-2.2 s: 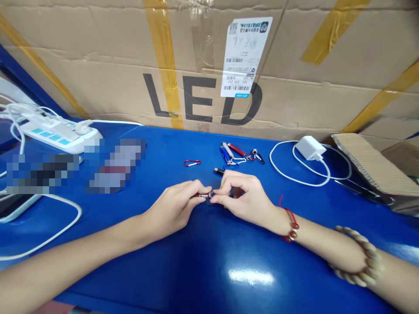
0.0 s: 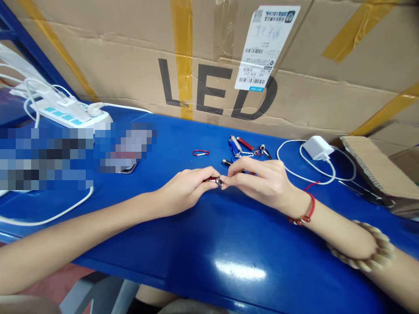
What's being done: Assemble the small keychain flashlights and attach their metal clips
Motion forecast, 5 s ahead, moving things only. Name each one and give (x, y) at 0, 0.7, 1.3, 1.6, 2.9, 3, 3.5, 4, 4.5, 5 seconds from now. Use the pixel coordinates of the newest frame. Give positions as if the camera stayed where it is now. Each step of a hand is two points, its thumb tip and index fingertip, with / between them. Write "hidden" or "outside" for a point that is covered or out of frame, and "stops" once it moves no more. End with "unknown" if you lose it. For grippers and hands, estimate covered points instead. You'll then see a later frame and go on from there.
red keychain flashlight body: (212, 180) (211, 181) (215, 178) (214, 175) (206, 177) (203, 175) (197, 168) (198, 167) (200, 171) (199, 172)
silver flashlight end cap: (220, 182) (220, 182) (225, 179) (226, 173) (214, 175) (211, 173) (210, 164) (212, 163) stops
left hand: (216, 181)/(220, 185) (216, 183)/(222, 180) (214, 180)/(220, 180) (209, 177)/(217, 178) (210, 184)/(212, 185) (208, 179)/(213, 180) (201, 171)/(206, 170) (201, 170)/(204, 171) (200, 174)/(205, 177) (199, 174)/(204, 174)
right hand: (230, 178)/(228, 183) (214, 183)/(228, 188) (216, 180)/(225, 179) (219, 180)/(219, 180) (207, 190)/(216, 191) (203, 185)/(211, 187) (199, 173)/(201, 174) (200, 172)/(201, 170) (199, 178)/(206, 179) (202, 172)/(205, 170)

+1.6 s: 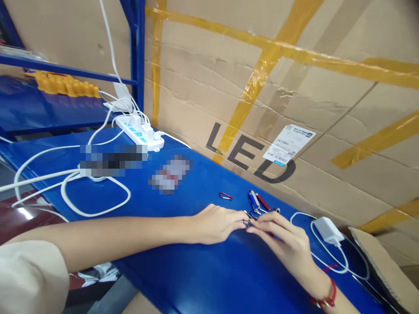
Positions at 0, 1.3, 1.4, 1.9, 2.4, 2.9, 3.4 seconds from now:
red keychain flashlight body: (243, 222) (233, 221) (231, 218) (227, 209) (228, 209) (230, 214) (229, 214)
silver flashlight end cap: (247, 223) (232, 220) (230, 217) (230, 209) (233, 208) stops
left hand: (243, 223)/(247, 226) (241, 230)/(240, 231) (240, 224)/(242, 226) (235, 215)/(238, 215) (235, 214)/(235, 216) (235, 218)/(236, 221) (234, 217)/(236, 219)
right hand: (254, 229)/(253, 230) (237, 234)/(242, 238) (233, 228)/(237, 232) (232, 216)/(228, 216) (234, 215)/(229, 213) (234, 221)/(235, 223) (235, 216)/(234, 214)

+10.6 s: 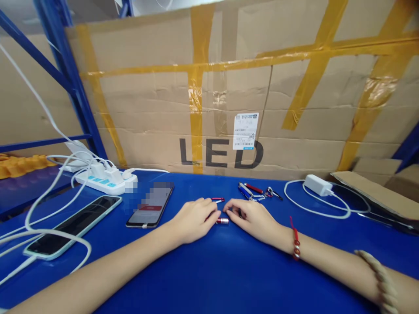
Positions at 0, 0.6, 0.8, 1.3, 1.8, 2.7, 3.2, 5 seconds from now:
red keychain flashlight body: (220, 221) (216, 220) (218, 220) (217, 206) (216, 204) (219, 208) (213, 210) (213, 204)
silver flashlight end cap: hidden hidden hidden (226, 211) (228, 208) (225, 212) (228, 205) (237, 217)
left hand: (219, 212)/(214, 217) (225, 218)/(220, 214) (227, 226)/(227, 220) (219, 209)/(222, 208) (221, 209)/(222, 208) (222, 212)/(225, 210) (223, 215)/(224, 215) unknown
right hand: (229, 212)/(225, 213) (230, 212)/(227, 211) (230, 213)/(229, 210) (229, 214)/(227, 211) (232, 208)/(226, 204) (228, 216)/(226, 214) (231, 204)/(229, 205) unknown

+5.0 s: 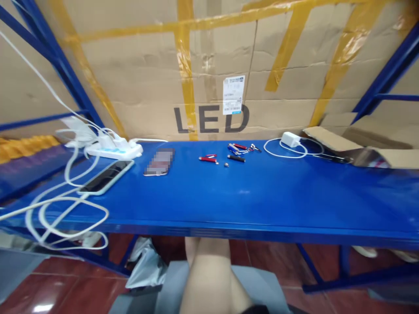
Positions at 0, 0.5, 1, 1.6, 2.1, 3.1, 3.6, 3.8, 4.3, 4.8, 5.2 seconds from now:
red keychain flashlight body: (208, 160) (208, 160) (208, 160) (212, 165) (209, 158) (211, 162) (212, 160) (213, 162) (215, 163) stops
silver flashlight end cap: (226, 165) (226, 165) (226, 165) (221, 164) (217, 164) hidden hidden hidden hidden hidden (222, 160)

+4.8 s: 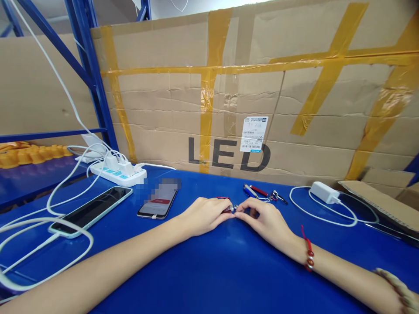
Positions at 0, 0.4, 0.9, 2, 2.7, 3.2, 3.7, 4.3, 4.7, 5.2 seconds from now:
silver flashlight end cap: hidden (239, 209) (235, 216) (233, 211) (233, 215) (233, 214) (235, 207) (236, 213) (237, 218) (234, 212)
right hand: (236, 212)/(237, 213) (244, 211)/(240, 212) (240, 223)/(236, 223) (235, 211)/(230, 211) (233, 214)/(231, 215) (234, 214)/(231, 216) (240, 206)/(233, 207) (237, 211)/(235, 213) (235, 220)/(242, 218) (236, 214)/(235, 212)

